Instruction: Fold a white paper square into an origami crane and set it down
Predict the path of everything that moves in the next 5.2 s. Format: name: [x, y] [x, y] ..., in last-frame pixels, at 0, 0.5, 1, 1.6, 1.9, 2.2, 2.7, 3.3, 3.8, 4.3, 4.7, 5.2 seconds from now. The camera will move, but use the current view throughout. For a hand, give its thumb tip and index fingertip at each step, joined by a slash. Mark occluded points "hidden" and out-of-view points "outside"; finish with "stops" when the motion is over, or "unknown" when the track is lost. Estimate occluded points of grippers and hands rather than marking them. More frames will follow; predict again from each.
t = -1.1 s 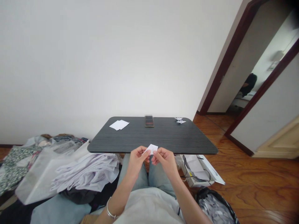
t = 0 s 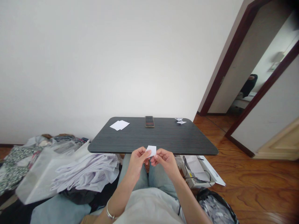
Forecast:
left hand: [152, 151]/[148, 157] [153, 151]/[149, 158] [153, 150]/[149, 157] [157, 155]/[155, 161] [157, 155]/[155, 159] [154, 153]/[152, 158] [152, 151]/[151, 153] [149, 151]/[149, 155] [151, 152]/[151, 156] [153, 155]/[151, 160] [152, 159]/[152, 162] [151, 153]/[152, 160]
right hand: [154, 155]/[153, 158] [154, 153]/[155, 159] [155, 152]/[154, 158] [155, 152]/[157, 159] [155, 152]/[157, 158] [159, 149]/[160, 156] [158, 150]/[160, 157] [157, 151]/[159, 157] [155, 152]/[157, 159] [152, 155]/[155, 160] stops

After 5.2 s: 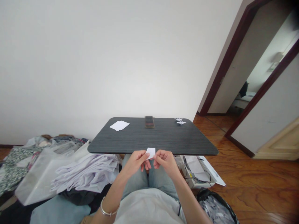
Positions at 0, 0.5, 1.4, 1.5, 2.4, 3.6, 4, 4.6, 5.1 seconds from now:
left hand: [151, 153]/[152, 160] [151, 152]/[150, 160] [154, 161]/[156, 158] [152, 154]/[153, 160] [152, 154]/[151, 159] [152, 153]/[151, 160] [150, 152]/[148, 158] [151, 152]/[149, 150] [151, 154]/[153, 147]
right hand: [152, 155]/[154, 160] [155, 153]/[153, 159] [154, 153]/[157, 159] [154, 154]/[156, 160] [153, 153]/[155, 158] [158, 150]/[159, 156] [158, 151]/[155, 152] [155, 153]/[155, 155] [154, 154]/[156, 148]

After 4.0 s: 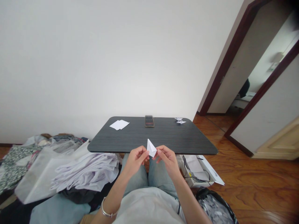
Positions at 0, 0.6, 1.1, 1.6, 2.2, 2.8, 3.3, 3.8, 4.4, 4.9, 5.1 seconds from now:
left hand: [150, 151]/[148, 157] [151, 152]/[149, 149] [151, 154]/[153, 147] [150, 153]/[152, 147] [144, 147]/[147, 147] [149, 150]/[148, 147] [148, 150]/[149, 147] [149, 153]/[151, 148] [149, 153]/[151, 148] [150, 154]/[152, 149] [150, 154]/[152, 150]
right hand: [158, 150]/[155, 152] [155, 152]/[154, 155] [154, 153]/[156, 147] [156, 152]/[154, 144] [151, 155]/[151, 148] [155, 151]/[158, 155] [153, 151]/[156, 158] [154, 152]/[152, 155] [153, 155]/[152, 153] [152, 156]/[152, 154] [152, 157]/[150, 153]

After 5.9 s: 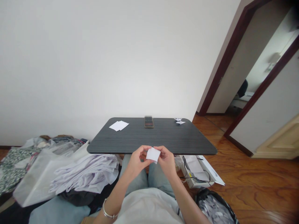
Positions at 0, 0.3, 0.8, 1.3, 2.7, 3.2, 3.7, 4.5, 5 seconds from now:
folded white origami paper: [153, 155] [152, 155] [150, 155] [150, 156] [147, 153] stops
left hand: [154, 160]/[152, 149] [150, 156]/[152, 146] [148, 155]/[151, 148] [151, 155]/[154, 149] [148, 148]/[148, 149] [149, 150]/[151, 151] [147, 150]/[149, 149] [149, 151]/[152, 146] [151, 155]/[152, 146]
right hand: [156, 155]/[153, 150] [155, 155]/[153, 151] [156, 156]/[151, 154] [156, 155]/[152, 155] [151, 153]/[149, 150] [150, 154]/[149, 151] [147, 157]/[149, 151] [149, 154]/[150, 149] [152, 153]/[152, 150]

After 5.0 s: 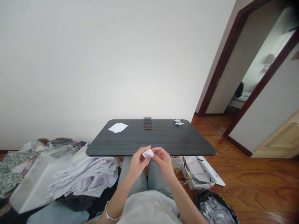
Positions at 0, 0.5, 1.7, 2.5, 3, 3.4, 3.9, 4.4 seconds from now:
folded white origami paper: [148, 154] [148, 154] [150, 160] [151, 162] [151, 162] [150, 160] [152, 158] [152, 157]
left hand: [151, 157]/[152, 147] [152, 157]/[153, 148] [157, 160]/[158, 160] [158, 161]/[157, 161] [158, 162]/[158, 162] [155, 158]/[157, 155] [152, 154]/[154, 148] [149, 153]/[153, 149]
right hand: [152, 154]/[152, 151] [151, 156]/[152, 152] [153, 158]/[151, 156] [154, 155]/[153, 157] [154, 156]/[153, 159] [154, 155]/[151, 155] [154, 152]/[153, 151] [153, 153]/[153, 153]

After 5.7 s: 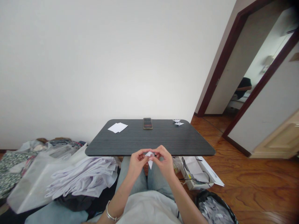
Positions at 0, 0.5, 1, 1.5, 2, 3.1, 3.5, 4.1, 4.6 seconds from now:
folded white origami paper: [150, 159] [151, 161] [151, 162] [150, 161] [150, 161] [149, 156] [149, 156] [150, 154] [150, 152]
left hand: [152, 156]/[152, 151] [153, 157]/[154, 154] [154, 157]/[156, 156] [152, 156]/[155, 153] [152, 156]/[154, 155] [148, 154]/[150, 153] [150, 154]/[149, 154] [148, 152]/[147, 149] [153, 158]/[149, 154]
right hand: [150, 156]/[150, 152] [152, 155]/[151, 154] [153, 153]/[152, 155] [155, 151]/[152, 153] [154, 152]/[150, 153] stops

